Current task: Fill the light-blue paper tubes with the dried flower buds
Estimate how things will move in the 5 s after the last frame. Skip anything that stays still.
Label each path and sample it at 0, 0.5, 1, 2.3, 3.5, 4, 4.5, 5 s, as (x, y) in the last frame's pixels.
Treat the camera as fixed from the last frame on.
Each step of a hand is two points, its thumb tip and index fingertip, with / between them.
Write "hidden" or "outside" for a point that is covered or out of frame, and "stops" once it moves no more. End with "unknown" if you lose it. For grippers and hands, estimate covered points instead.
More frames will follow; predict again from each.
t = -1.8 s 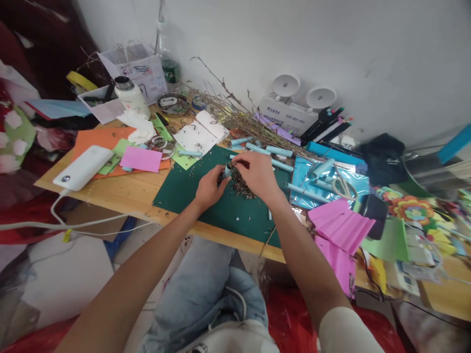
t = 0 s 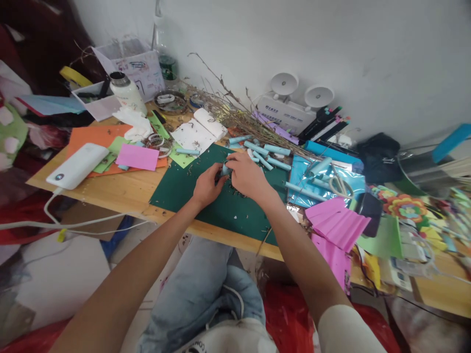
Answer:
thin white stick: hidden (266, 193) (300, 122) (235, 147) (245, 142) (239, 145) (231, 155) (241, 154)
right hand: (235, 171)/(223, 172) (267, 187)/(270, 187) (285, 134)/(280, 140) (229, 154)/(234, 158) (232, 151)/(233, 156) (230, 154)/(232, 158) (230, 160)/(226, 160) (230, 152)/(230, 156)

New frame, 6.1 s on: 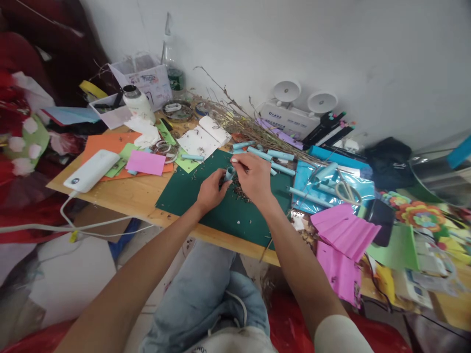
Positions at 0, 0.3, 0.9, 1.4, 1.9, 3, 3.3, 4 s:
thin white stick: (235, 163) (233, 166) (243, 153) (239, 156) (244, 152) (244, 154) (235, 157) (235, 157)
right hand: (235, 161)/(229, 163) (237, 161)/(228, 163) (232, 154)/(238, 163) (230, 159)/(237, 166) (234, 156)/(241, 162) (231, 156)/(235, 162) stops

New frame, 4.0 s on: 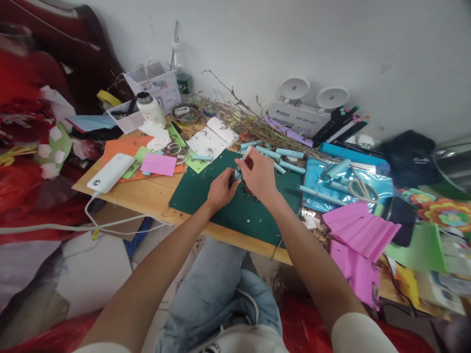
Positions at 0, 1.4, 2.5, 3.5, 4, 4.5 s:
thin white stick: (245, 156) (248, 155) (247, 157) (252, 155) (256, 154) (273, 174)
right hand: (239, 158)/(244, 164) (240, 158)/(248, 165) (241, 158)/(247, 166) (242, 156)/(247, 164) (248, 154)/(253, 162) (282, 164)/(280, 170)

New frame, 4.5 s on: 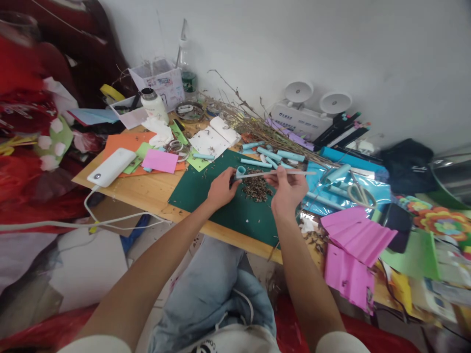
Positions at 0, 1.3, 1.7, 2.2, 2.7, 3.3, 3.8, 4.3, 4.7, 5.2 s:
thin white stick: (276, 174) (247, 155) (309, 147) (279, 198) (271, 219) stops
right hand: (284, 166)/(281, 171) (239, 157)/(247, 162) (283, 147)/(285, 151) (281, 210)/(272, 207) (274, 193)/(271, 190) (272, 183)/(266, 181) (266, 188)/(263, 187) (271, 181)/(268, 183) (258, 170)/(253, 170) (245, 170)/(241, 167)

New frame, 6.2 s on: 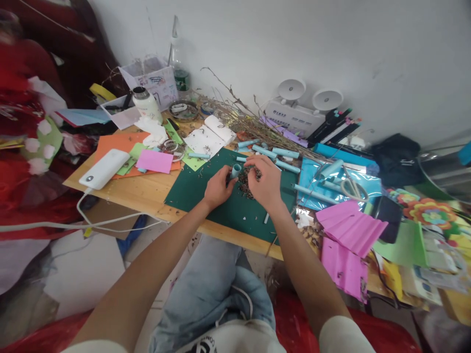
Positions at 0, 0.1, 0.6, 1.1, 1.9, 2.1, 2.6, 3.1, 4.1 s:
right hand: (252, 170)/(240, 166) (248, 172)/(237, 169) (257, 188)/(255, 182) (265, 179)/(256, 177) (264, 176)/(258, 175) (264, 177)/(257, 174) (263, 176)/(259, 171) (266, 173)/(264, 168) (239, 167)/(230, 161)

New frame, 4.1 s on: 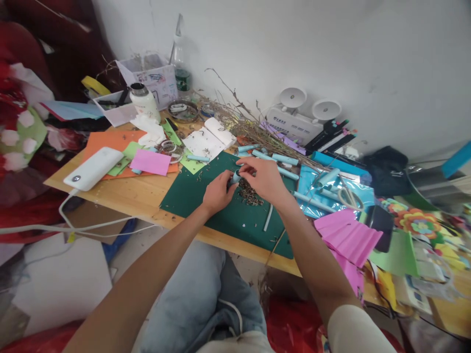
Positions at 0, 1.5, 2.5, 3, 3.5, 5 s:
right hand: (242, 172)/(233, 165) (265, 179)/(261, 179) (264, 182)/(260, 180) (266, 181)/(262, 179) (263, 184)/(263, 184) (263, 187)/(256, 182)

